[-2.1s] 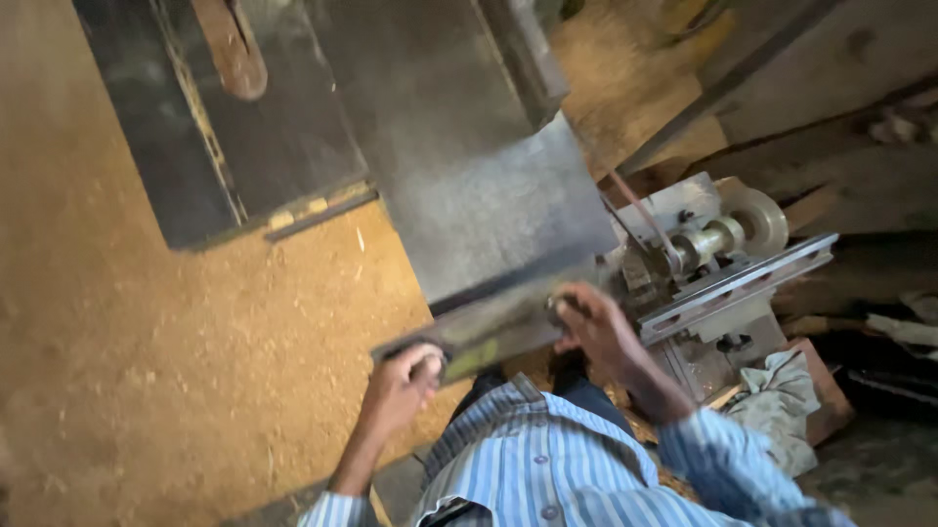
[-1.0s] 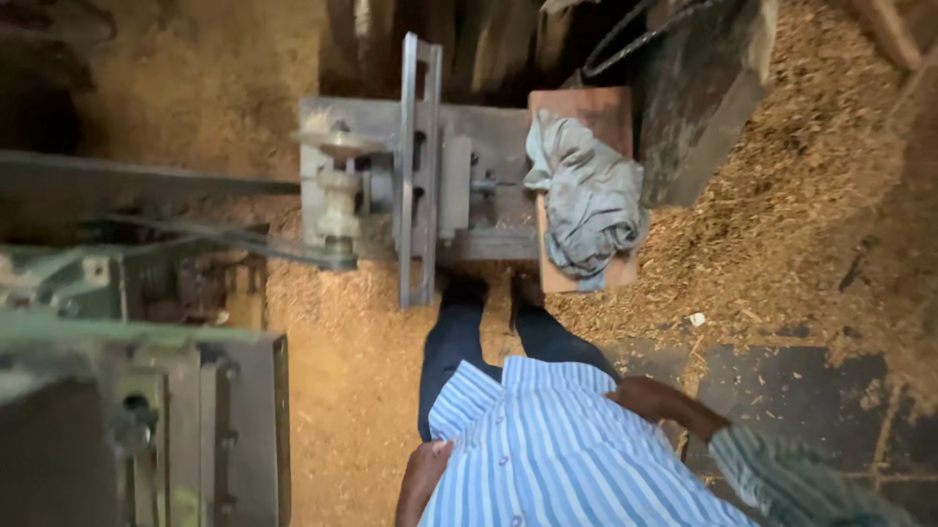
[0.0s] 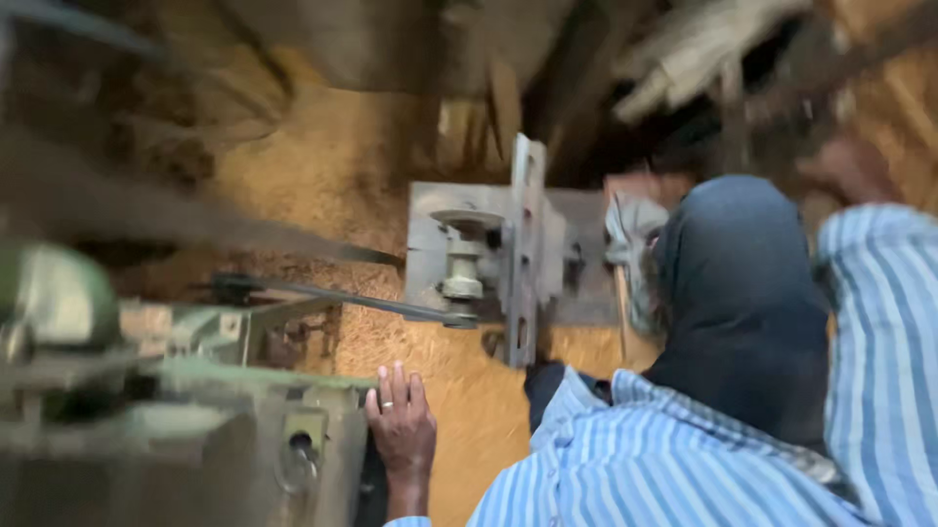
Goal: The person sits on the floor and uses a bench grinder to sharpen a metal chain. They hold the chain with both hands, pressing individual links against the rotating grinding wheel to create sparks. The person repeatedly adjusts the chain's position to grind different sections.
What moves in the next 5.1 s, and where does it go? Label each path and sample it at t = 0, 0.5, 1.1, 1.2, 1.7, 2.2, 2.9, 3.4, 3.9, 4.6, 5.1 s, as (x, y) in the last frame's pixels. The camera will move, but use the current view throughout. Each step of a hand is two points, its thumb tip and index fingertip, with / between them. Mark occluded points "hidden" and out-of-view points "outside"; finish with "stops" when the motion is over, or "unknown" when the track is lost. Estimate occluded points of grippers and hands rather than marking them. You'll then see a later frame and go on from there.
metal saw chain loop: hidden hidden hidden hidden hidden outside outside outside outside outside (489, 253)
left hand: (418, 402)/(412, 380) (400, 360)/(380, 348) (346, 309)/(338, 306) (343, 307)/(333, 306) (310, 396)/(297, 400) outside outside outside outside outside (482, 299)/(469, 297)
right hand: (788, 149)/(828, 131) outside (559, 4)/outside (547, 28)/(562, 28) (483, 269)/(490, 269) (498, 284)/(484, 284) (491, 382)/(473, 383) (426, 520)/outside (356, 491)/(343, 504) (515, 234)/(478, 240) (514, 158)/(495, 165)

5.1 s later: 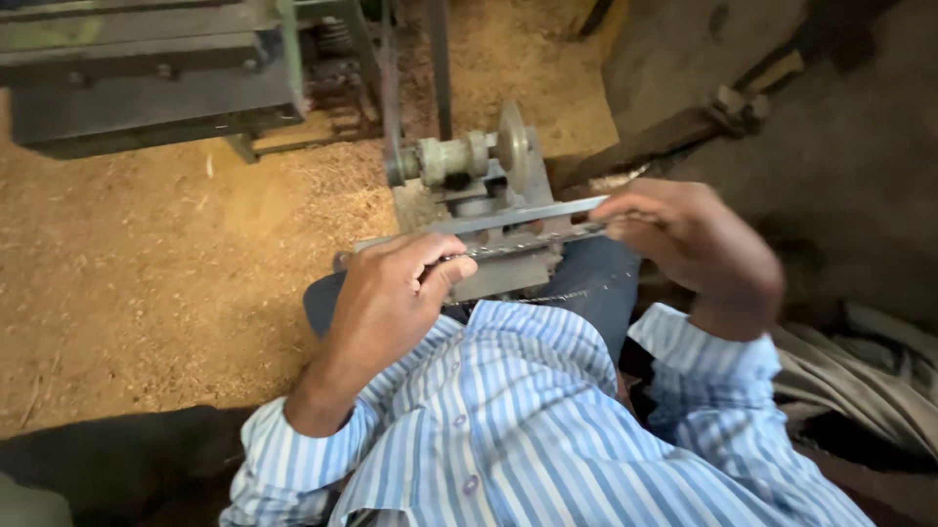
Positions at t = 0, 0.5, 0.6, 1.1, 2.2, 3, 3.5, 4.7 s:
metal saw chain loop: (531, 242) (530, 221) (528, 220) (527, 217) (505, 231) (508, 222) (510, 217) (521, 220)
left hand: (470, 258)/(463, 245) (471, 238)/(464, 227) (472, 235)/(465, 225) (475, 232)/(469, 223) (495, 234)/(492, 226) (491, 238)/(494, 225) stops
right hand: (614, 232)/(598, 217) (591, 224)/(584, 215) (589, 223)/(583, 214) (588, 223)/(581, 213) (505, 253)/(493, 234) (525, 234)/(518, 222) (536, 224)/(531, 204) (564, 216)/(560, 206)

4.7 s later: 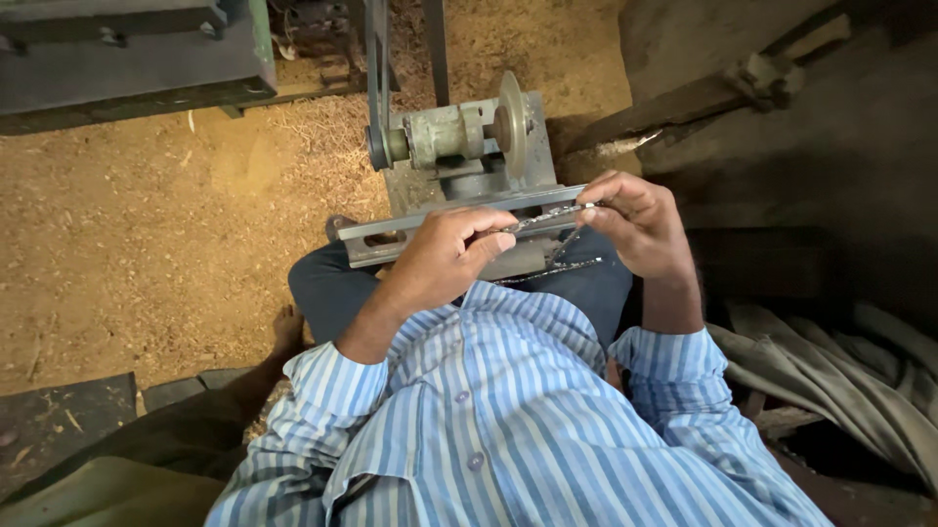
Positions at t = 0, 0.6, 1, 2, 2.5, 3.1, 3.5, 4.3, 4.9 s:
metal saw chain loop: (545, 217) (545, 215) (545, 221) (528, 188) (415, 175) (414, 289) (309, 324) (194, 198) (540, 244)
left hand: (511, 241)/(513, 224) (517, 239)/(521, 226) (518, 244)/(522, 231) (450, 216)/(502, 227) (163, 114)/(454, 51) (101, 395)/(160, 359) (50, 322)/(100, 279) outside (416, 359)/(323, 215)
right hand: (586, 213)/(583, 203) (574, 216)/(570, 207) (573, 223)/(567, 213) (594, 170)/(591, 153) (558, 124)/(573, 74) (635, 253)/(650, 229) (470, 182)/(446, 144) (546, 122)/(464, 65) (757, 283)/(854, 237)

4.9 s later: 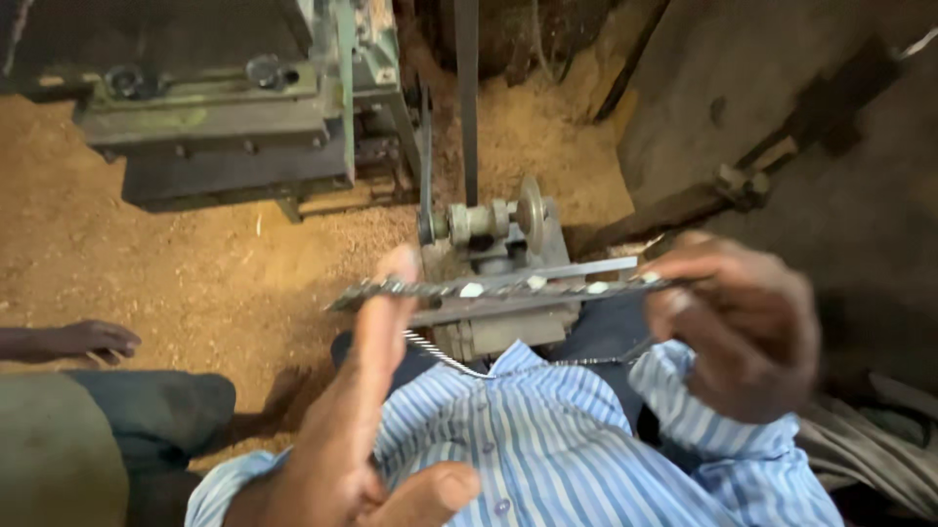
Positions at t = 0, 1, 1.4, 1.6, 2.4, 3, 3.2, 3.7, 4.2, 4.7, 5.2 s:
metal saw chain loop: (520, 288) (525, 312) (528, 311) (535, 302) (529, 289) (683, 252) (778, 176) (618, 365) (576, 386) (548, 282) (536, 291)
left hand: (432, 373)/(370, 276) (502, 381)/(471, 320) (501, 350)/(482, 318) (531, 311)/(522, 281) (511, 305)/(504, 296) (634, 263)/(651, 215) (707, 204)/(720, 190) (677, 179)/(650, 209) (678, 161)/(662, 185) (528, 292)/(526, 277) (518, 299)/(515, 282)
right hand: (682, 316)/(716, 272) (582, 318)/(578, 299) (573, 295)/(567, 292) (567, 294)/(562, 291) (547, 288)/(557, 277) (707, 267)/(734, 257) (772, 234)/(800, 221) (760, 280)/(776, 267) (769, 181)/(768, 176) (569, 290)/(576, 279) (549, 300)/(560, 286)

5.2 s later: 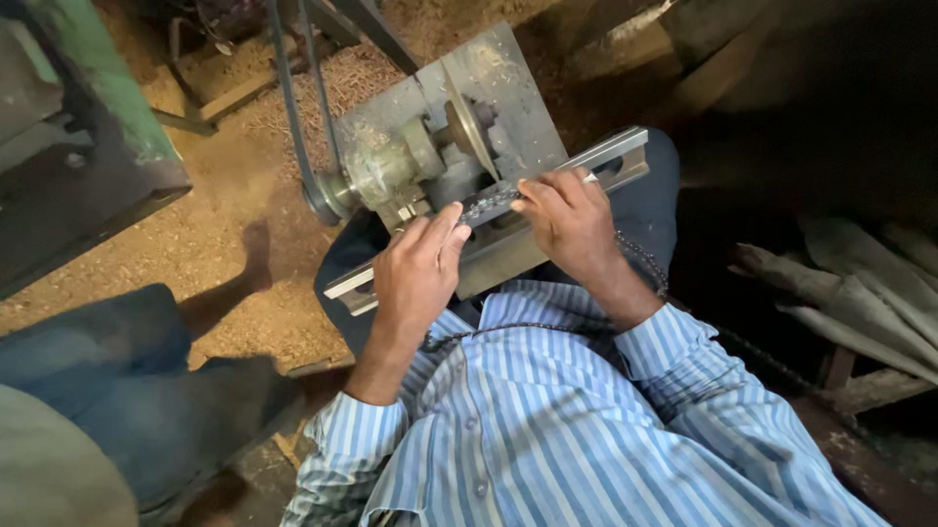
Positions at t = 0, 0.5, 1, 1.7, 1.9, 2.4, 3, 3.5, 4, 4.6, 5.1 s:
metal saw chain loop: (491, 203) (483, 208) (482, 212) (480, 212) (478, 211) (478, 210) (477, 212) (476, 211) (471, 214) (488, 224) (554, 224)
left hand: (467, 229)/(457, 206) (460, 230)/(453, 211) (461, 235)/(451, 215) (459, 234)/(450, 214) (457, 234)/(448, 215) (455, 235)/(446, 215) (454, 239)/(445, 218) (453, 237)/(445, 217) (449, 242)/(440, 222) (456, 254)/(450, 232) (505, 263)/(516, 232)
right hand: (516, 204)/(524, 182) (511, 210)/(519, 186) (509, 214)/(516, 190) (506, 214)/(513, 190) (506, 212)/(513, 191) (505, 210)/(512, 188) (504, 209)/(511, 188) (505, 208)/(509, 187) (505, 210)/(507, 191) (511, 221)/(522, 199) (568, 217)/(594, 199)

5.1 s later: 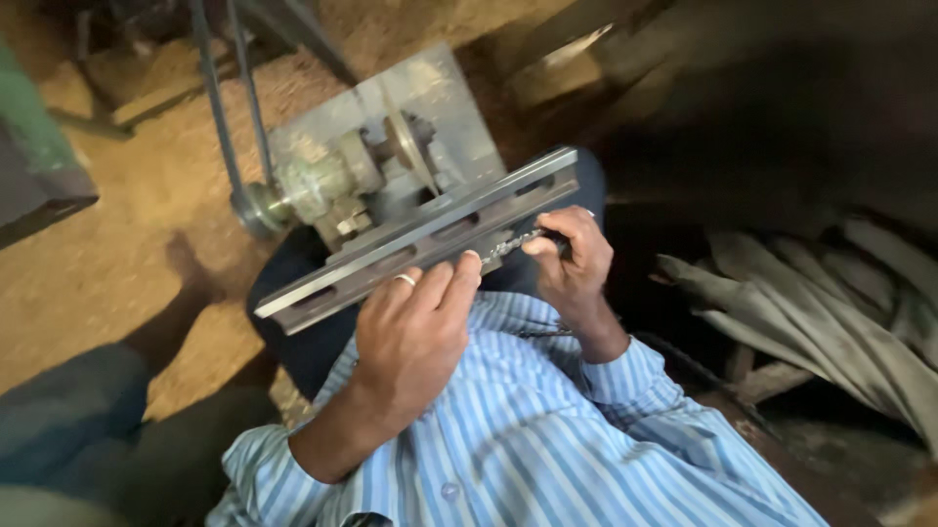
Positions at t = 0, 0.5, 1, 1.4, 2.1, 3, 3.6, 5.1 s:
metal saw chain loop: (507, 246) (580, 205) (527, 214) (441, 246) (437, 251) (413, 240) (399, 238) (409, 216)
left hand: (463, 285)/(472, 254) (537, 257)/(539, 219) (479, 252)/(481, 240) (427, 277)/(415, 258) (412, 270)/(407, 250) (376, 260)/(369, 243) (359, 263)/(352, 246) (373, 218)/(354, 232)
right hand: (519, 240)/(542, 221) (594, 198)/(603, 179) (550, 203)/(572, 190) (468, 241)/(489, 223) (458, 259)/(479, 221) (453, 247)/(463, 222) (439, 236)/(456, 211) (443, 219)/(454, 206)

